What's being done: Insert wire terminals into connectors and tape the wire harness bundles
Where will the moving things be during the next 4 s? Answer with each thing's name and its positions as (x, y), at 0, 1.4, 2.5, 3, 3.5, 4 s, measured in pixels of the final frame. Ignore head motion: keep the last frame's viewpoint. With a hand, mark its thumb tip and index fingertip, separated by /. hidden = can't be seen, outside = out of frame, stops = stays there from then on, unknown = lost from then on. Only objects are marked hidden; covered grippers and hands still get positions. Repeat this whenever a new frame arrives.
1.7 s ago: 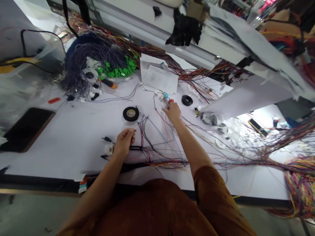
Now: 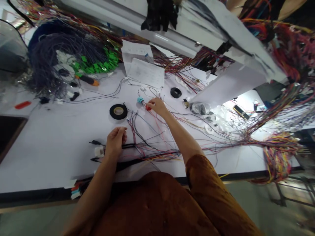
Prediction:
light blue connector: (140, 100) (141, 120) (138, 127) (119, 139) (116, 140) hidden
multicolored harness wires: (138, 141) (147, 144) (143, 146) (136, 147) (138, 140) (138, 139)
left hand: (125, 127)/(126, 129) (141, 118)/(135, 116) (120, 133)/(120, 128) (127, 131)/(127, 136) (114, 131)/(119, 139) (116, 132)/(120, 139)
right hand: (147, 103)/(148, 104) (166, 119)/(164, 119) (151, 130)/(141, 132) (136, 141)/(131, 144) (129, 129)/(132, 130) (133, 124)/(134, 124)

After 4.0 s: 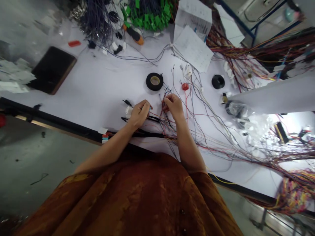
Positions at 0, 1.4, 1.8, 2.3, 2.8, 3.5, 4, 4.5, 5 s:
light blue connector: hidden (152, 111) (150, 112) (150, 111) (150, 111) (150, 111) (150, 111) (150, 105) (154, 101)
left hand: (152, 101)/(151, 110) (160, 111)/(159, 111) (157, 112)/(157, 105) (158, 110)/(162, 110) (159, 111)/(161, 110) (158, 110)/(157, 106) (152, 102)/(153, 105) (149, 99)/(152, 101) (155, 93)/(155, 96)
right hand: (165, 100)/(166, 100) (162, 117)/(161, 116) (166, 113)/(166, 112) (162, 110)/(162, 111) (161, 114)/(159, 111) (168, 108)/(173, 107) (162, 106)/(162, 107) (163, 100)/(164, 103) (163, 98)/(164, 100)

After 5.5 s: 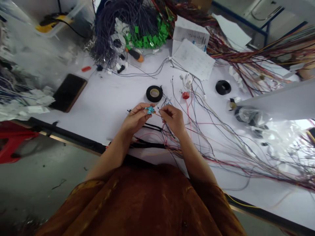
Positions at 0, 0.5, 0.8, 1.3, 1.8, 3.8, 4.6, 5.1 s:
light blue connector: (150, 110) (150, 112) (150, 112) (152, 114) (150, 114) (139, 112) (138, 114) (139, 114)
multicolored harness wires: (165, 125) (164, 127) (164, 128) (164, 127) (164, 127) (159, 129) (168, 131) (170, 133)
left hand: (149, 110)/(150, 107) (147, 108)/(151, 105) (147, 108)/(152, 106) (151, 112)/(154, 109) (154, 113)/(154, 111) (138, 103)/(142, 106) (136, 102)/(141, 110) (137, 102)/(141, 109)
right hand: (160, 111)/(161, 114) (160, 116)/(160, 120) (158, 116)/(159, 121) (158, 117)/(158, 122) (157, 118)/(157, 121) (152, 127)/(149, 127) (174, 120)/(172, 120) (173, 132)/(172, 132)

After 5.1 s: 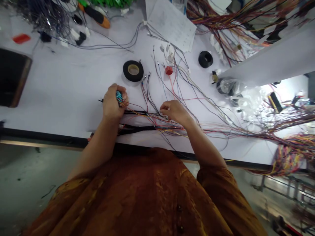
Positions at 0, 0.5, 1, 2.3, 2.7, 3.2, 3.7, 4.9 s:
multicolored harness wires: (158, 113) (159, 114) (158, 113) (157, 113) (155, 113) (159, 111) (148, 109) (145, 110)
left hand: (113, 82)/(120, 90) (114, 82)/(121, 90) (115, 82)/(121, 90) (115, 82)/(121, 90) (117, 81)/(121, 89) (119, 83)/(123, 90) (116, 83)/(122, 86) (118, 82)/(126, 86)
right hand: (161, 111)/(160, 112) (162, 111)/(163, 110) (159, 110)/(157, 109) (156, 108)/(156, 110) (154, 107)/(153, 109) (171, 93)/(172, 96) (138, 95)/(140, 97) (131, 96)/(135, 102)

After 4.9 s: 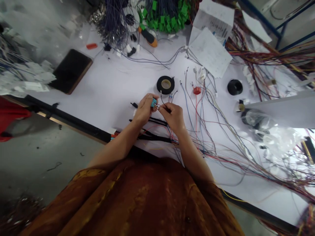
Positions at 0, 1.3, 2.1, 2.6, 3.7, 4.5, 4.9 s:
left hand: (152, 94)/(158, 98) (153, 94)/(159, 97) (154, 94)/(160, 98) (155, 95)/(161, 99) (157, 97)/(162, 101) stops

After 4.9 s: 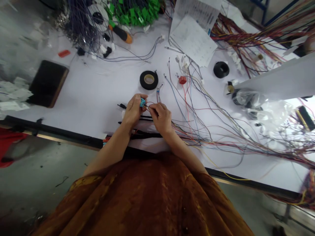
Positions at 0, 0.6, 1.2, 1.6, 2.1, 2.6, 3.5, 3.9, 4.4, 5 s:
light blue connector: (142, 103) (131, 102) (133, 100) (134, 100) (134, 100) (134, 100) (136, 100) stops
multicolored harness wires: (159, 119) (167, 120) (167, 121) (167, 120) (165, 120) (165, 121) (166, 121) (161, 122) (158, 118) (158, 117)
left hand: (140, 94)/(147, 98) (133, 88)/(136, 97) (127, 88)/(135, 94) (128, 89)/(136, 94) (129, 89)/(137, 95) (130, 89)/(138, 95) (130, 89)/(137, 95) (135, 90)/(139, 92) (135, 89)/(141, 94) (134, 88)/(142, 92)
right hand: (150, 107)/(148, 109) (188, 114)/(185, 114) (174, 124)/(172, 122) (175, 120)/(172, 121) (169, 121)/(168, 122) (175, 117)/(170, 118) (172, 120)/(171, 119) (153, 109)/(151, 105) (145, 99)/(144, 100) (147, 103)/(148, 108)

